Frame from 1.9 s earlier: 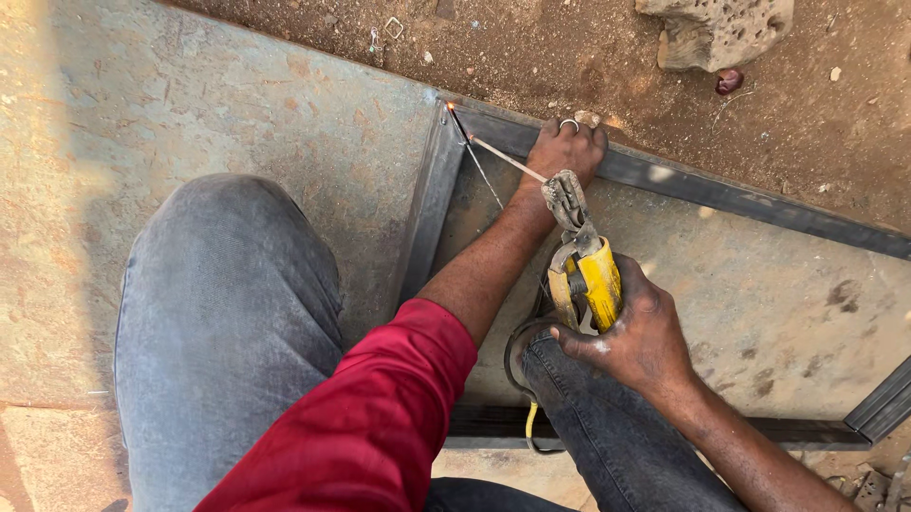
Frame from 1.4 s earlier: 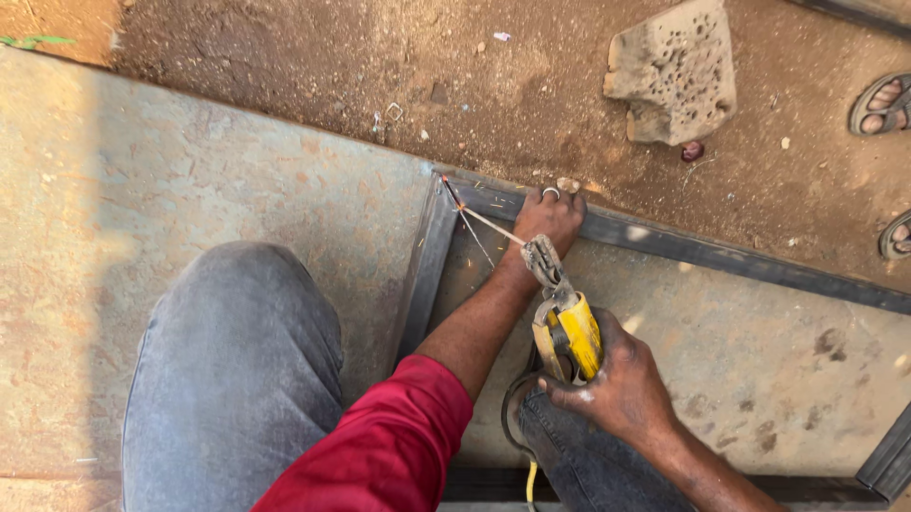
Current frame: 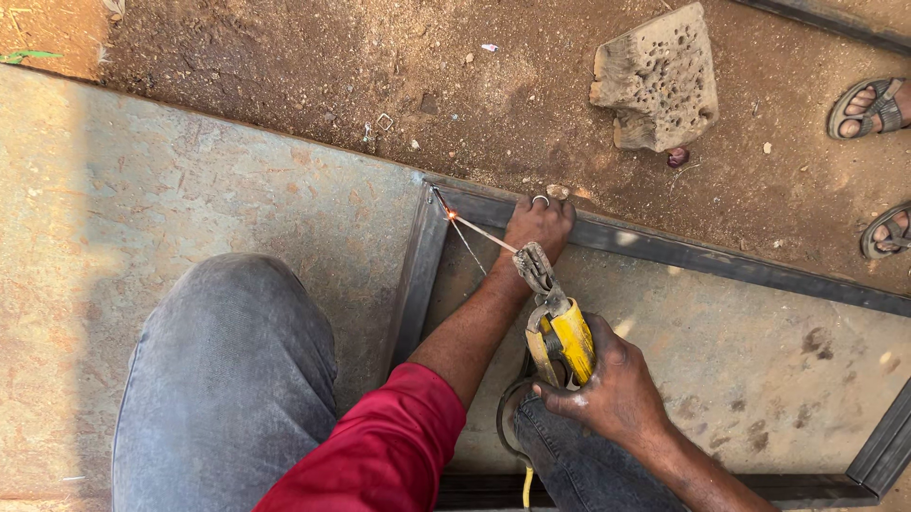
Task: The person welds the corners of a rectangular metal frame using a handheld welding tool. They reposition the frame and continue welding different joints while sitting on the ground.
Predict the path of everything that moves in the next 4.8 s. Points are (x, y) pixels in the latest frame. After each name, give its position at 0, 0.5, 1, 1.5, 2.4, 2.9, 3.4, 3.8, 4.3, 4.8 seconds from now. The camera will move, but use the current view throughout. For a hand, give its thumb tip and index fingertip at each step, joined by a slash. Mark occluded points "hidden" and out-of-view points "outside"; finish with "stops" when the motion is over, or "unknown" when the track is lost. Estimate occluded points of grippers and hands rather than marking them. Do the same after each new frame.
yellow welding electrode holder: (557, 323) (555, 323) (573, 317) (559, 323) (635, 350) (614, 345) (558, 331) (539, 318) (527, 311) (526, 314)
thin metal filler rod: (483, 269) (483, 269) (483, 269) (483, 269) (501, 300) (507, 313) (496, 311) stops
left hand: (558, 227)/(558, 211) (558, 227)/(558, 213) (556, 238)/(559, 208) (554, 232)/(555, 215) (512, 300)/(502, 292) (511, 306)/(524, 306) (510, 321)/(519, 328) (508, 330)/(510, 318) (504, 324)/(482, 303) (504, 323)/(496, 309)
right hand: (536, 393)/(569, 318) (537, 393)/(569, 315) (541, 385)/(577, 316) (536, 394)/(572, 321) (585, 401)/(627, 336) (576, 410)/(614, 340) (536, 396)/(573, 326) (521, 377)/(560, 309) (510, 372)/(547, 300) (507, 373)/(548, 302)

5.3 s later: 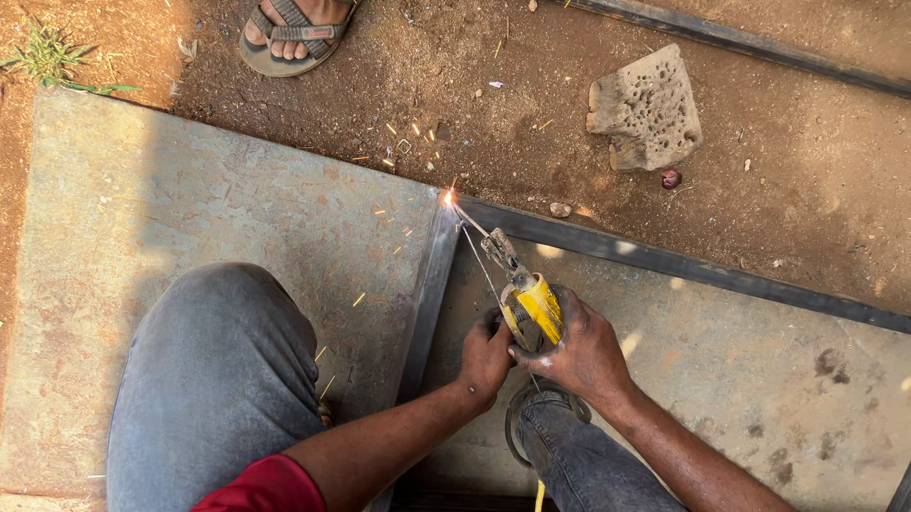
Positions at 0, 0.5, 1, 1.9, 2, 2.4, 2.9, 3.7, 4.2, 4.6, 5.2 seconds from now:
yellow welding electrode holder: (530, 300) (542, 293) (534, 296) (567, 304) (557, 286) (536, 292) (535, 293) (580, 304) (558, 316) stops
left hand: (508, 317)/(509, 311) (510, 320)/(512, 313) (508, 320)/(511, 312) (513, 322)/(520, 322) (513, 322)/(521, 324) (510, 322)/(517, 315) (511, 319)/(520, 317) (515, 323)/(524, 323) stops
right hand: (514, 356)/(550, 291) (516, 350)/(551, 289) (516, 353)/(548, 290) (548, 325)/(551, 294) (534, 341)/(558, 289) (516, 349)/(549, 287) (518, 350)/(547, 288) (550, 360)/(585, 302) (541, 375)/(570, 308) (538, 370)/(566, 311) (540, 370)/(563, 318)

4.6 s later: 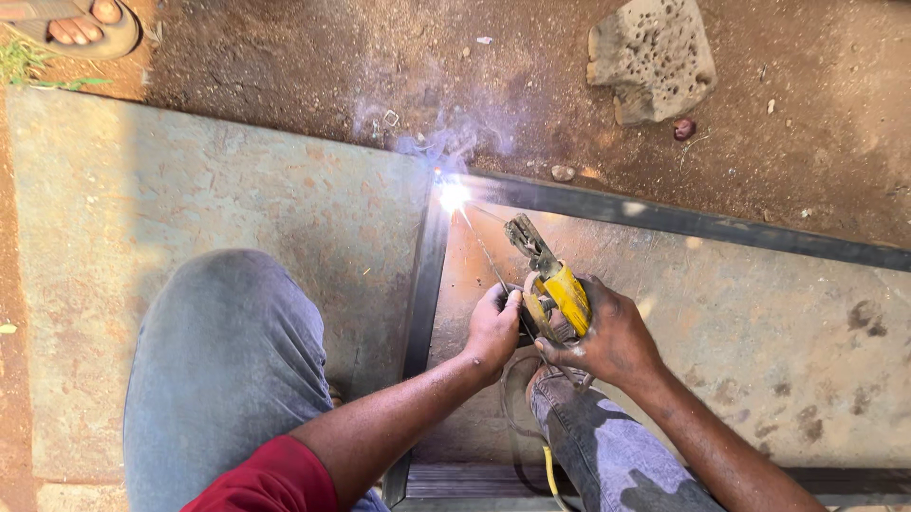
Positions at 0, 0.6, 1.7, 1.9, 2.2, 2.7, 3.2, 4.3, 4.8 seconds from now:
yellow welding electrode holder: (555, 289) (556, 285) (542, 297) (543, 298) (550, 294) (693, 276) (713, 224) (597, 297) (609, 253)
thin metal filler rod: (501, 282) (501, 282) (503, 286) (503, 287) (501, 288) (513, 285) (382, 208) (423, 346) (412, 239)
left hand: (518, 295)/(528, 299) (517, 293)/(528, 298) (517, 293)/(524, 283) (515, 296)/(525, 290) (518, 294)/(526, 296) (521, 294)/(522, 293) (408, 223)/(421, 262) (419, 344)/(430, 354) (425, 238)/(413, 248)
right hand: (539, 346)/(566, 282) (541, 345)/(564, 289) (547, 363)/(570, 272) (548, 365)/(569, 275) (544, 347)/(576, 270) (638, 326)/(680, 278) (696, 264)/(688, 229) (565, 340)/(587, 298) (582, 315)/(602, 269)

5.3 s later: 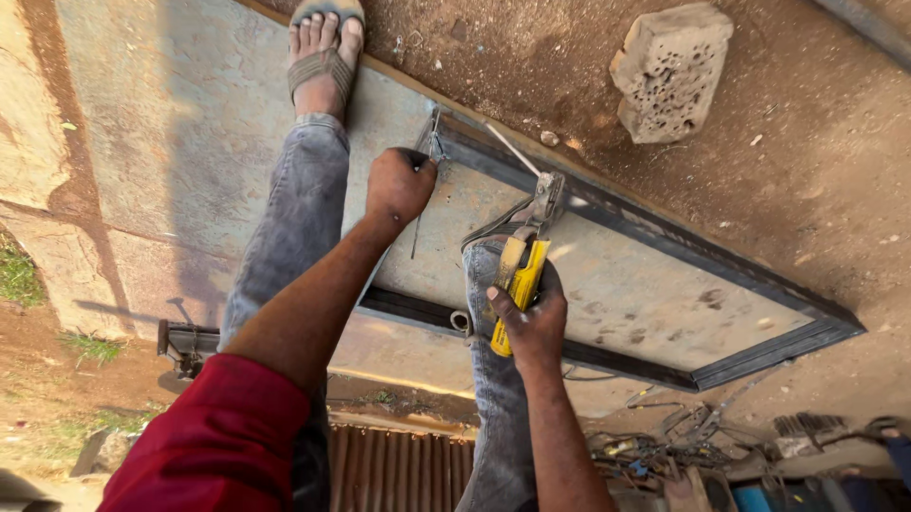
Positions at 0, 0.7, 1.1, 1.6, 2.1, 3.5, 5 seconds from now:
yellow welding electrode holder: (525, 263) (501, 222) (485, 202) (482, 198) (472, 194) stops
thin metal filler rod: (424, 185) (422, 204) (424, 199) stops
right hand: (490, 296)/(512, 261) (469, 246)/(494, 222) (454, 239)/(483, 210) (450, 236)/(480, 207) stops

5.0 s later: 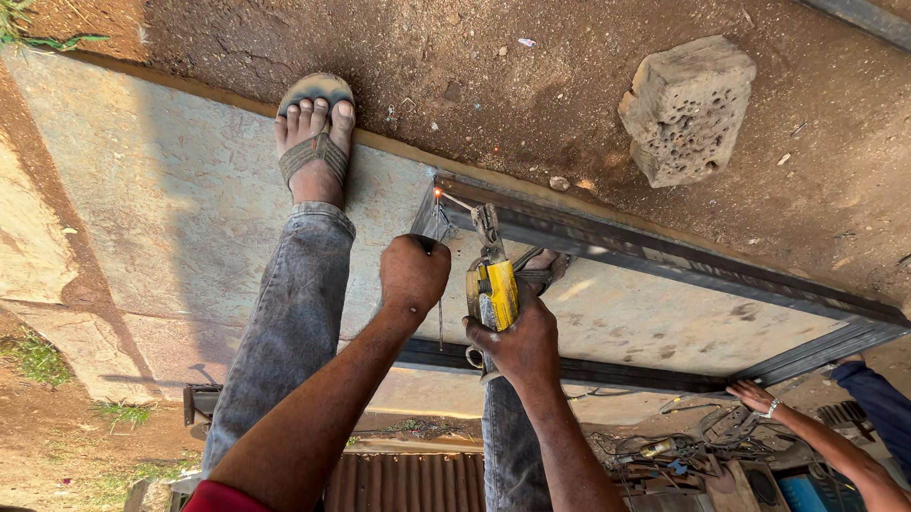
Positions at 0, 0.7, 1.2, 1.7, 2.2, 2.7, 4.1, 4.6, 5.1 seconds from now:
yellow welding electrode holder: (494, 277) (510, 276) (496, 276) (494, 278) (504, 291) (496, 293) (492, 300) stops
thin metal filler rod: (438, 273) (439, 274) (437, 271) (438, 273) (439, 276) (437, 280) (390, 233) (399, 271) (394, 276)
left hand: (438, 248)/(434, 257) (437, 251)/(435, 262) (438, 249)/(436, 263) (437, 250)/(435, 262) (439, 249)/(436, 262) (439, 246)/(436, 253) (388, 239)/(381, 239) (409, 255)/(417, 261) (409, 255)/(419, 260)
right hand: (466, 325)/(497, 291) (477, 323)/(508, 294) (468, 323)/(495, 291) (467, 325)/(496, 290) (472, 337)/(504, 297) (464, 340)/(493, 301) (460, 344)/(488, 309) stops

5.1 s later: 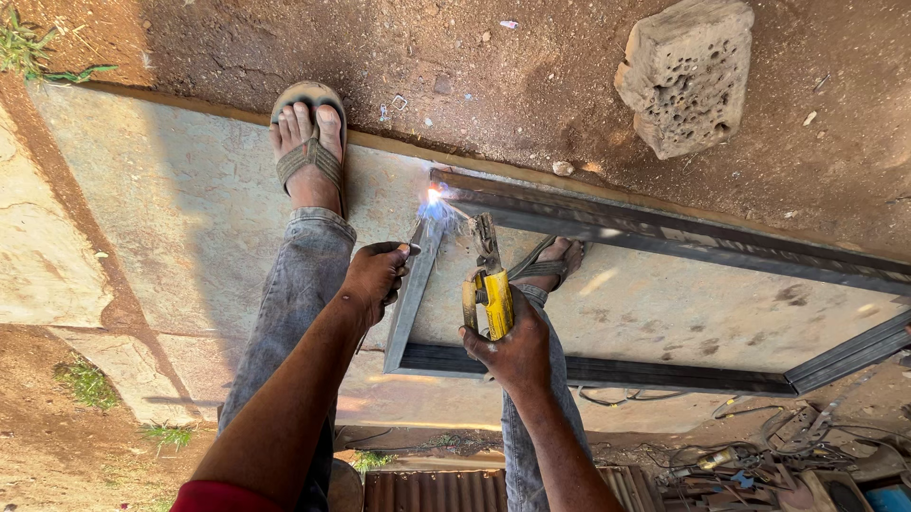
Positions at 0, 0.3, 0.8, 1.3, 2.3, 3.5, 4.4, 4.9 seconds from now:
yellow welding electrode holder: (490, 286) (497, 287) (521, 334) (527, 427) outside (399, 489) (399, 457) (395, 445)
thin metal filler rod: (394, 270) (387, 270) (296, 214) outside outside (335, 493) (375, 393) (374, 386)
left hand: (407, 248)/(418, 253) (392, 240)/(408, 240) (301, 226)/(300, 203) outside outside/(12, 498) (346, 488)/(353, 475) (378, 397)/(378, 389) (376, 391)/(377, 386)
right hand: (459, 332)/(488, 293) (465, 332)/(495, 292) (492, 357)/(512, 323) (505, 446)/(520, 405) outside (376, 502)/(408, 486) (373, 467)/(397, 456) (368, 459)/(396, 447)

